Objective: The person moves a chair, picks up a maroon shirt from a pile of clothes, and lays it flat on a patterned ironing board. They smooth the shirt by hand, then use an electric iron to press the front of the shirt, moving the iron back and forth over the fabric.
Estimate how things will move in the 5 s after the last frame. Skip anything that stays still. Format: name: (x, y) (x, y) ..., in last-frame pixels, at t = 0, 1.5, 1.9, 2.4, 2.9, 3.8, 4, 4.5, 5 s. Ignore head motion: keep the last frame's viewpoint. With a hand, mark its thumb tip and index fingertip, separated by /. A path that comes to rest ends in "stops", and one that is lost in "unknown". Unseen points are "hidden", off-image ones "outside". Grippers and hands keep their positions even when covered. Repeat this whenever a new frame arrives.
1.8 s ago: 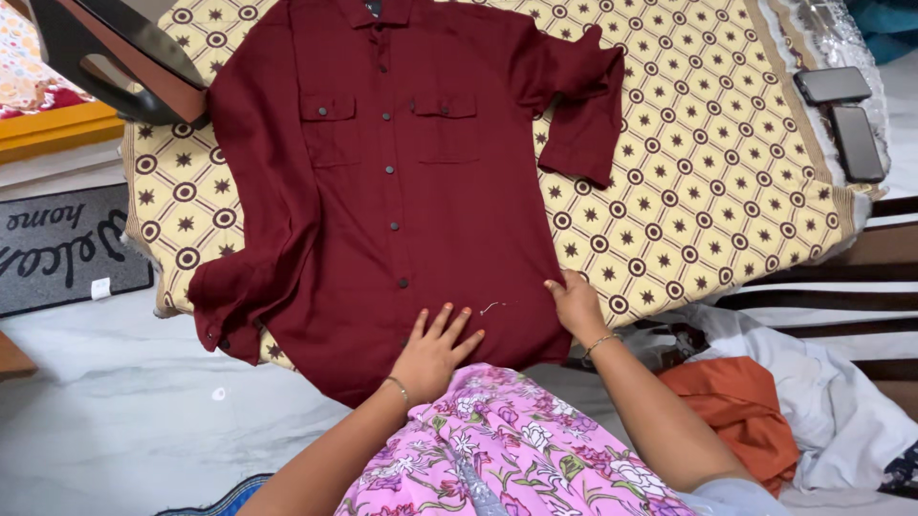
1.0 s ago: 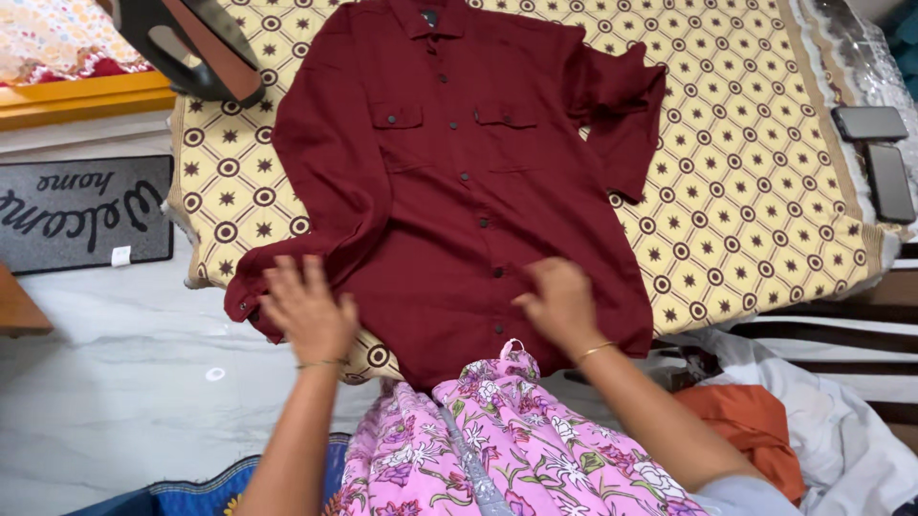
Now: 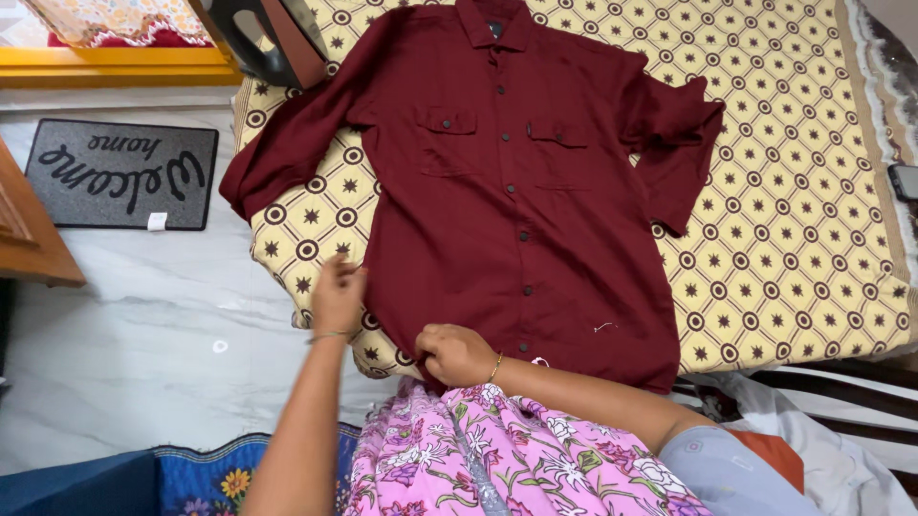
maroon button-up shirt: (512, 193) (530, 210) (534, 233) (558, 233) (551, 233) (555, 248) stops
left hand: (360, 273)/(346, 259) (423, 285)/(410, 261) (450, 262)/(421, 222) (469, 237)/(421, 196) (472, 225)/(420, 194) (477, 186)/(428, 145) (472, 174)/(430, 141) (564, 207)/(549, 149) (564, 208)/(551, 151)
right hand: (431, 360)/(423, 356) (565, 293)/(589, 257) (538, 249)/(548, 219) (455, 120)/(442, 79) (434, 89)/(427, 68) (456, 127)/(453, 89) (521, 109)/(507, 89) (541, 81)/(547, 74) (526, 88)/(538, 69)

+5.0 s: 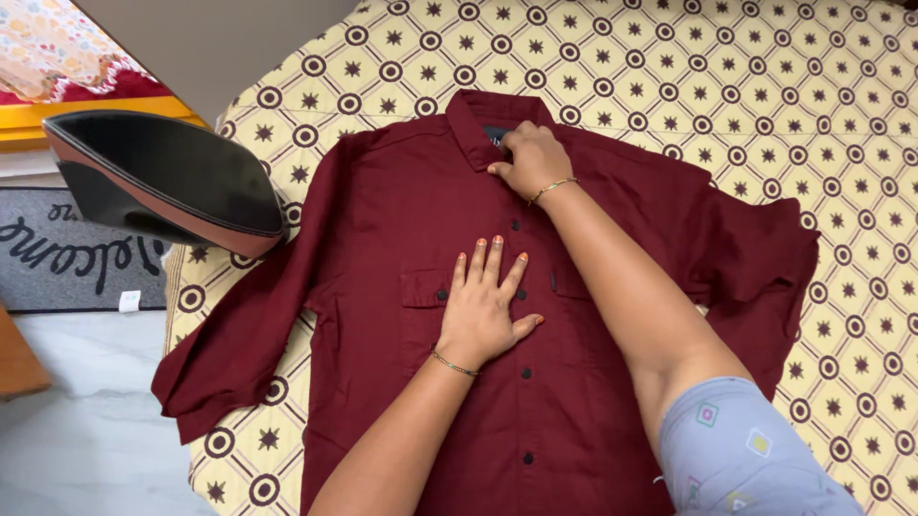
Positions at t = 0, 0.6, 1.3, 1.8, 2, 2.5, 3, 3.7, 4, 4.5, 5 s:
maroon button-up shirt: (525, 358) (517, 363) (509, 357) (504, 371) (510, 369) (519, 368) (536, 353) (590, 352) (591, 350) (607, 368) (601, 380)
left hand: (540, 320)/(522, 251) (527, 321)/(503, 244) (398, 215)/(358, 164) (409, 222)/(374, 175) (454, 234)/(424, 179) (466, 232)/(434, 186) (475, 312)/(437, 256) (510, 409)/(467, 357) (541, 424)/(499, 370) (547, 510)/(514, 451) outside/(539, 487)
right hand: (492, 168)/(507, 146) (481, 232)/(488, 179) (572, 151)/(589, 149) (563, 175)/(585, 160) (503, 220)/(525, 172) (549, 217)/(588, 178) (597, 290)/(645, 246) (656, 353)/(699, 310) (618, 376)/(653, 328) (680, 448)/(716, 402) outside/(638, 457)

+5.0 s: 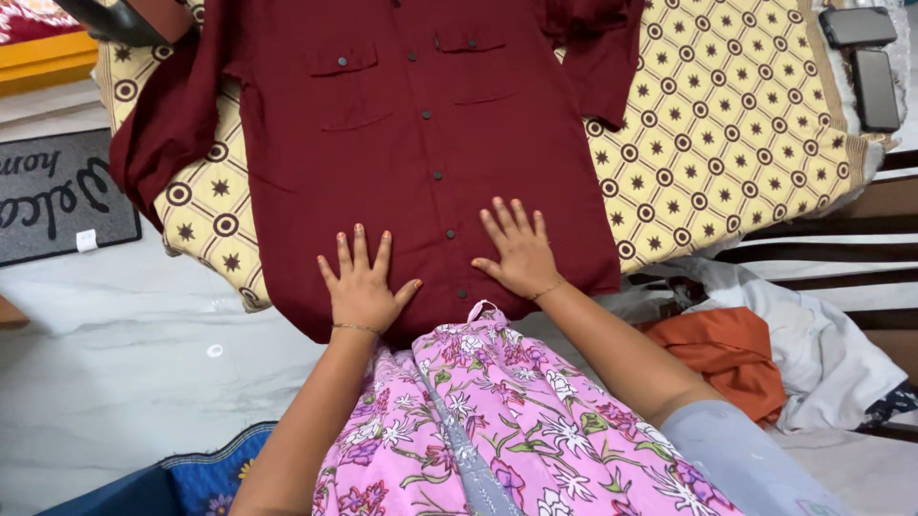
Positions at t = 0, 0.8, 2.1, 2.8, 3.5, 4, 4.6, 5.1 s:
maroon button-up shirt: (429, 136) (432, 139) (421, 132) (443, 134) (452, 135) (453, 137) (429, 146) (426, 157)
small white thread: (525, 260) (525, 260) (525, 260) (525, 260) (520, 209) hidden hidden hidden
left hand: (418, 284)/(385, 233) (398, 295)/(360, 243) (395, 289)/(348, 246) (439, 282)/(410, 233) (438, 283)/(410, 235) (437, 286)/(408, 236) (391, 262)/(351, 217) (412, 231)/(370, 185)
right hand: (473, 263)/(485, 211) (492, 305)/(512, 252) (657, 251)/(671, 238) (571, 237)/(603, 207) (530, 215)/(534, 218) (664, 231)/(662, 229) (506, 228)/(533, 185) (450, 216)/(464, 171)

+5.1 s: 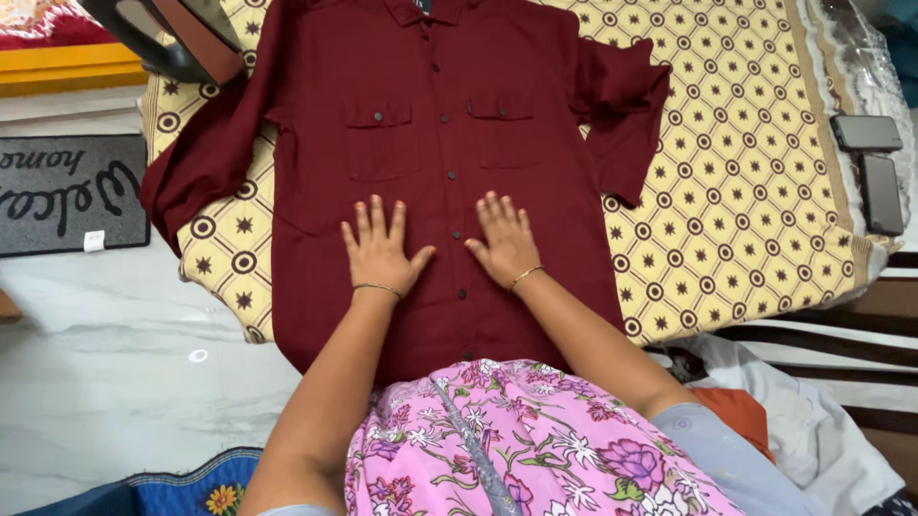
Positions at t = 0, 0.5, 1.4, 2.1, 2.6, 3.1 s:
maroon button-up shirt: (452, 183) (450, 190) (465, 180) (466, 154) (460, 141) (438, 145)
left hand: (431, 250)/(396, 203) (382, 253)/(342, 212) (423, 284)/(381, 241) (381, 272)/(343, 232) (370, 240)/(324, 203) (361, 129)/(313, 90)
right hand: (467, 241)/(484, 200) (493, 238)/(519, 201) (517, 278)/(552, 245) (556, 271)/(592, 245) (536, 233)/(566, 202) (492, 123)/(518, 87)

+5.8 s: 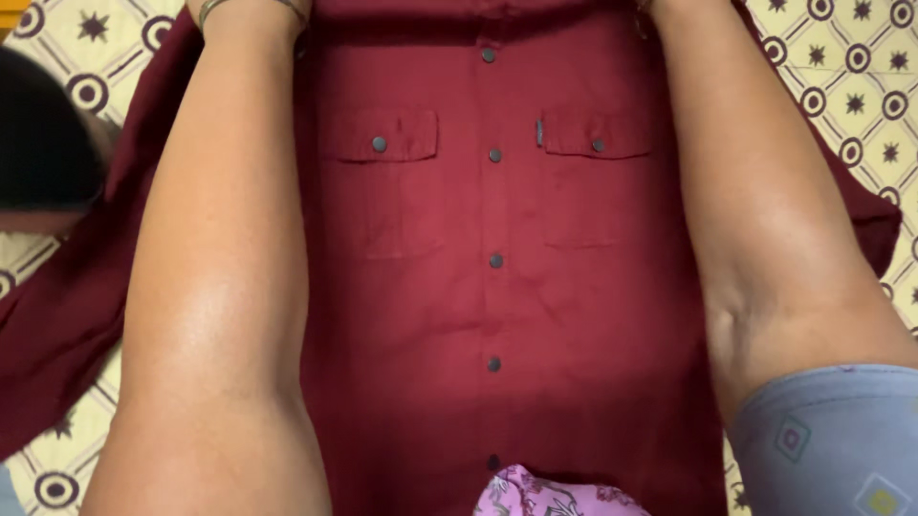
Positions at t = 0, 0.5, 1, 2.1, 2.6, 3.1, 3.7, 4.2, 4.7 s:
maroon button-up shirt: hidden hidden (513, 333) (628, 290) (697, 272) (715, 263) (716, 251) (709, 314) (684, 312)

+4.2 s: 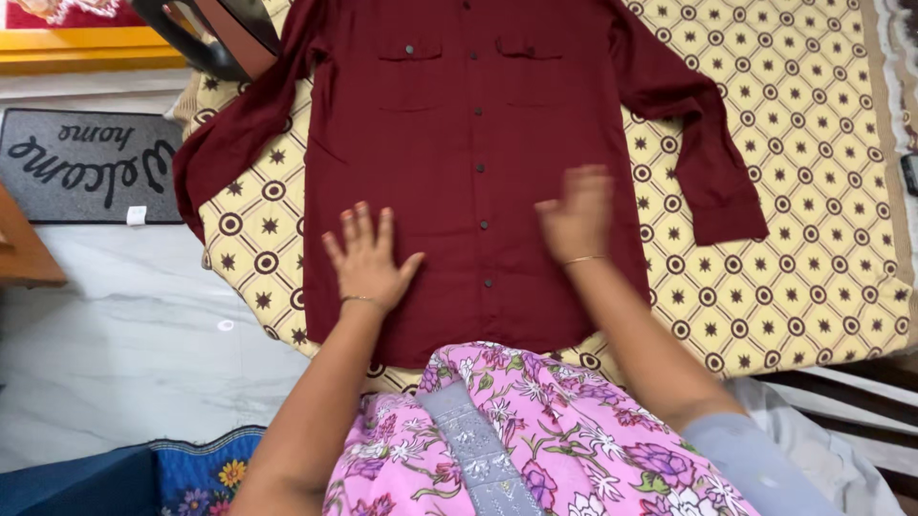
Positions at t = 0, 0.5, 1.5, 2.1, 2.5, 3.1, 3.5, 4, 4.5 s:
maroon button-up shirt: (479, 151) (462, 142) (462, 145) (451, 127) (451, 118) (430, 88) (429, 57) stops
black and copper electric iron: (215, 37) (215, 37) (215, 37) (215, 37) (215, 37) (215, 37) (215, 37) (215, 37) outside
left hand: (419, 256)/(382, 211) (372, 252)/(333, 208) (421, 299)/(411, 244) (441, 307)/(452, 276) (434, 308)/(427, 254) (390, 234)/(370, 180) (331, 187)/(314, 133) (194, 0)/outside outside
right hand: (555, 204)/(585, 175) (509, 230)/(550, 192) (484, 286)/(510, 234) (476, 295)/(479, 257) (461, 287)/(487, 239) (391, 224)/(406, 172) (322, 186)/(333, 140) (216, 28)/outside outside

